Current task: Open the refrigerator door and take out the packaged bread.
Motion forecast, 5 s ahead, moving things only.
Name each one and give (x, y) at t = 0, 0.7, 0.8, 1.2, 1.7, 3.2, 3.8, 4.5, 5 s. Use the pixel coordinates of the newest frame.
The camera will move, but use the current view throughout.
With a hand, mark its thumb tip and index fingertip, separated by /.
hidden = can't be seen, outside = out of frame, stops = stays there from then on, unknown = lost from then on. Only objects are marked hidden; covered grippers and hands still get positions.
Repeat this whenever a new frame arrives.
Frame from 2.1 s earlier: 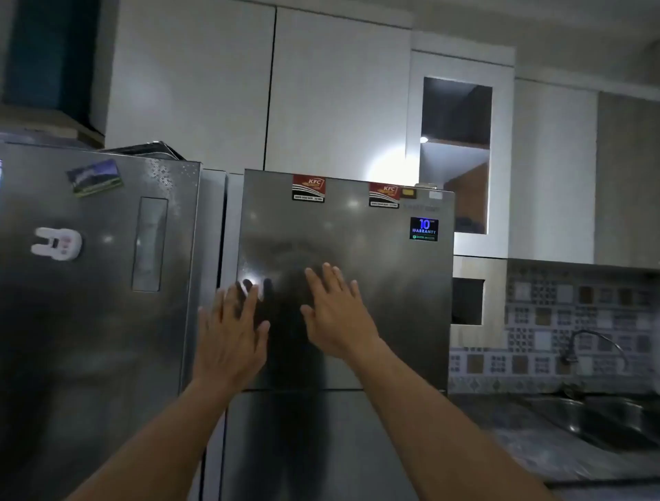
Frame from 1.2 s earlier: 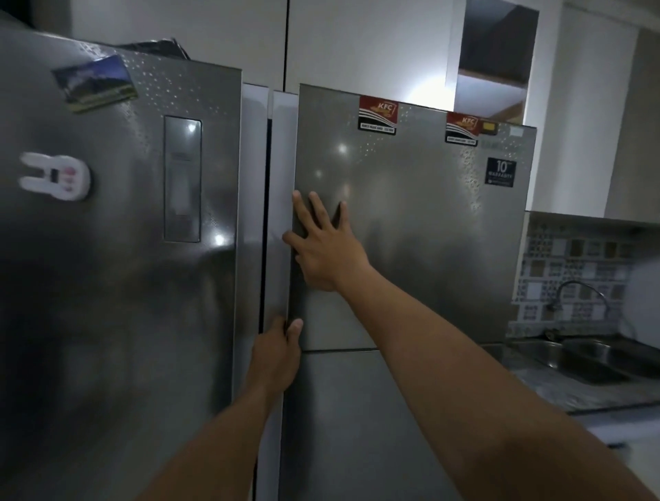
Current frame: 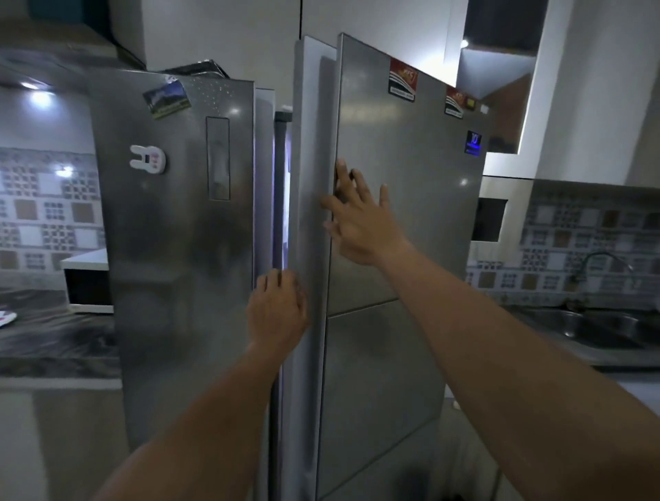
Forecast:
steel refrigerator door with red stickers: (382, 305) (416, 337) (436, 345) (474, 347) (509, 374) (525, 339) stops
left hand: (299, 289)/(292, 287) (374, 312)/(370, 280) (375, 305)/(368, 272) (421, 327)/(421, 297) (526, 345)/(519, 318) (590, 322)/(582, 282) (607, 320)/(600, 279) (602, 313)/(585, 277) (466, 285)/(454, 253)
right hand: (328, 221)/(322, 200) (412, 234)/(448, 173) (429, 242)/(468, 177) (510, 295)/(529, 217) (583, 331)/(603, 321) outside outside (636, 317)/(658, 282) (511, 287)/(524, 255)

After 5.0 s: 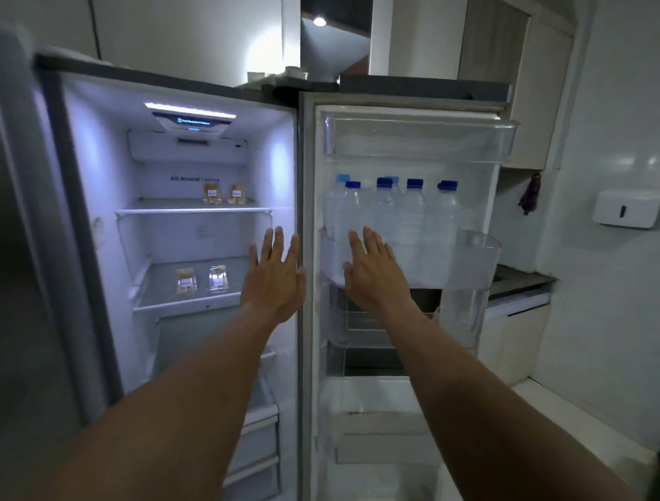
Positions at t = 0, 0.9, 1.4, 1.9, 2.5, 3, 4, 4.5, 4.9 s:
bread in clear plastic pack: (186, 281) (186, 281) (186, 281) (186, 281) (186, 279) (186, 277) (155, 263) (75, 280) outside
bread in clear plastic pack: (218, 278) (218, 278) (218, 278) (218, 278) (222, 273) (223, 270) (212, 250) (176, 260) (102, 272)
left hand: (305, 264)/(293, 231) (194, 268)/(184, 248) (190, 274)/(176, 268) (197, 279)/(171, 273) (203, 285)/(176, 282) (201, 285)/(175, 280) (179, 276)/(141, 270) (108, 299)/(52, 292) (3, 332)/outside
right hand: (345, 259)/(355, 226) (234, 265)/(243, 244) (220, 270)/(235, 259) (207, 282)/(230, 266) (210, 284)/(233, 276) (211, 283)/(235, 274) (196, 268)/(230, 254) (154, 283)/(201, 262) (73, 304)/(135, 271)

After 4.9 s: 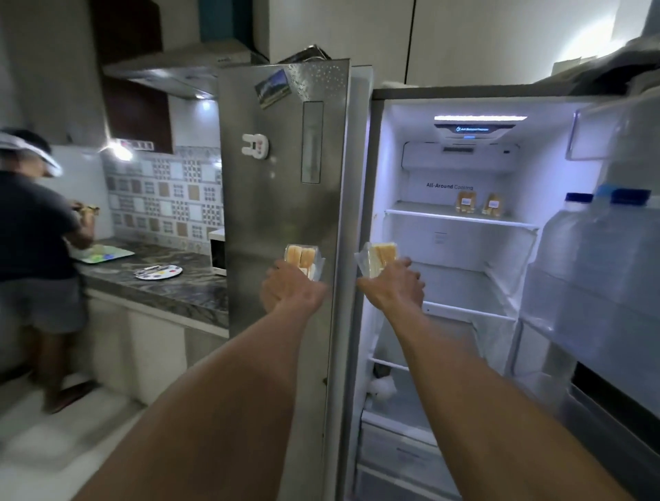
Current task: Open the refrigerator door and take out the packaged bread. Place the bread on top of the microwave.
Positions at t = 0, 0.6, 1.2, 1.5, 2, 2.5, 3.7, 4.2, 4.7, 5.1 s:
bread in clear plastic pack: (302, 262) (169, 282) (18, 275) (7, 261) (48, 224) (118, 217) (231, 219) (243, 225) stops
bread in clear plastic pack: (379, 259) (266, 266) (133, 253) (110, 243) (123, 219) (170, 217) (254, 222) (259, 226) stops
left hand: (321, 285)/(283, 270) (203, 299)/(147, 297) (55, 288)/outside (42, 272)/outside (73, 234)/(37, 233) (130, 223)/(110, 226) (232, 223)/(224, 220) (244, 230)/(237, 226) (247, 229)/(239, 224) (241, 215)/(236, 211)
right hand: (358, 279)/(401, 265) (243, 291)/(286, 274) (108, 275)/(161, 253) (90, 265)/(136, 246) (103, 232)/(141, 222) (155, 227)/(181, 222) (245, 227)/(259, 226) (251, 231)/(264, 230) (251, 228)/(266, 228) (252, 219)/(265, 217)

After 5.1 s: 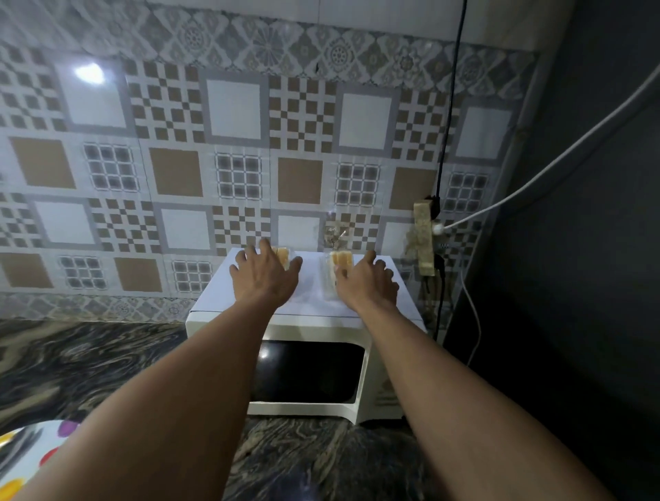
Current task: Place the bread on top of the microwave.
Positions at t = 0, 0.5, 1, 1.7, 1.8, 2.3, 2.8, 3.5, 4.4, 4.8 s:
left hand: (298, 255)/(261, 238) (366, 245)/(346, 216) outside/(613, 300) unknown
right hand: (339, 264)/(372, 253) (424, 272)/(445, 249) outside unknown

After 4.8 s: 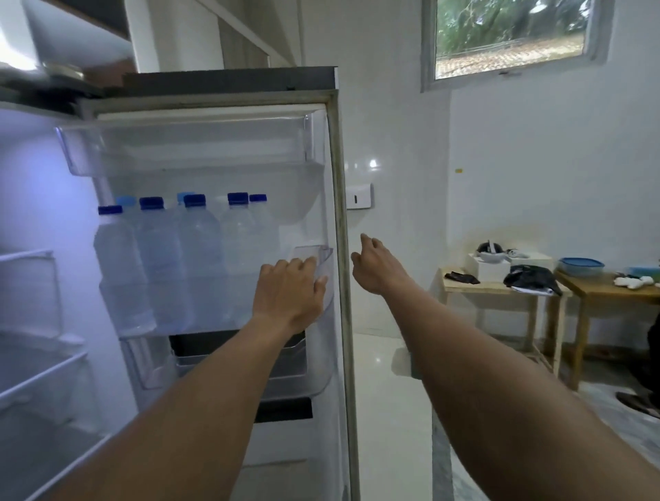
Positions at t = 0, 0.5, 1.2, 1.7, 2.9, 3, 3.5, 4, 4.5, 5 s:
steel refrigerator door with red stickers: (232, 341) (236, 339) (228, 346) (192, 379) (51, 349) (43, 346) outside (0, 346) (50, 332) (50, 332)
left hand: (323, 274)/(311, 260) (327, 262)/(314, 277) (235, 306)/(223, 321) (202, 315)/(155, 257) outside outside outside outside outside unknown
right hand: (358, 257)/(365, 243) (342, 244)/(350, 228) (320, 286)/(331, 256) (259, 302)/(254, 264) outside/(4, 254) outside outside outside outside unknown

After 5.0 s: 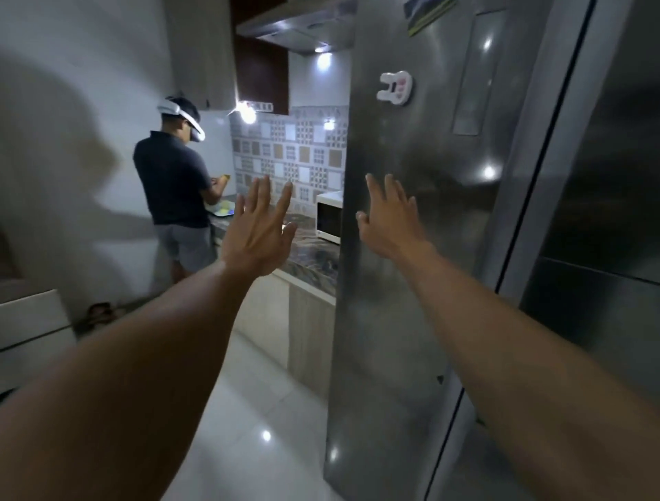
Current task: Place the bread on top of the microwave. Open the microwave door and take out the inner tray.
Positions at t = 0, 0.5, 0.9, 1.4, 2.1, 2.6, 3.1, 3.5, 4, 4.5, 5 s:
left hand: (296, 219)/(286, 180) (209, 195)/(202, 166) (215, 181)/(208, 161) (240, 171)/(238, 157) (314, 177)/(318, 168) (343, 187)/(346, 181) (356, 211)/(354, 216) (363, 221)/(358, 224) (361, 222)/(356, 225) (362, 222)/(358, 226) (354, 225)/(351, 228)
right hand: (361, 212)/(374, 173) (260, 194)/(267, 167) (248, 186)/(253, 164) (269, 176)/(274, 160) (336, 185)/(345, 175) (362, 194)/(371, 187) (371, 210)/(376, 206) stops

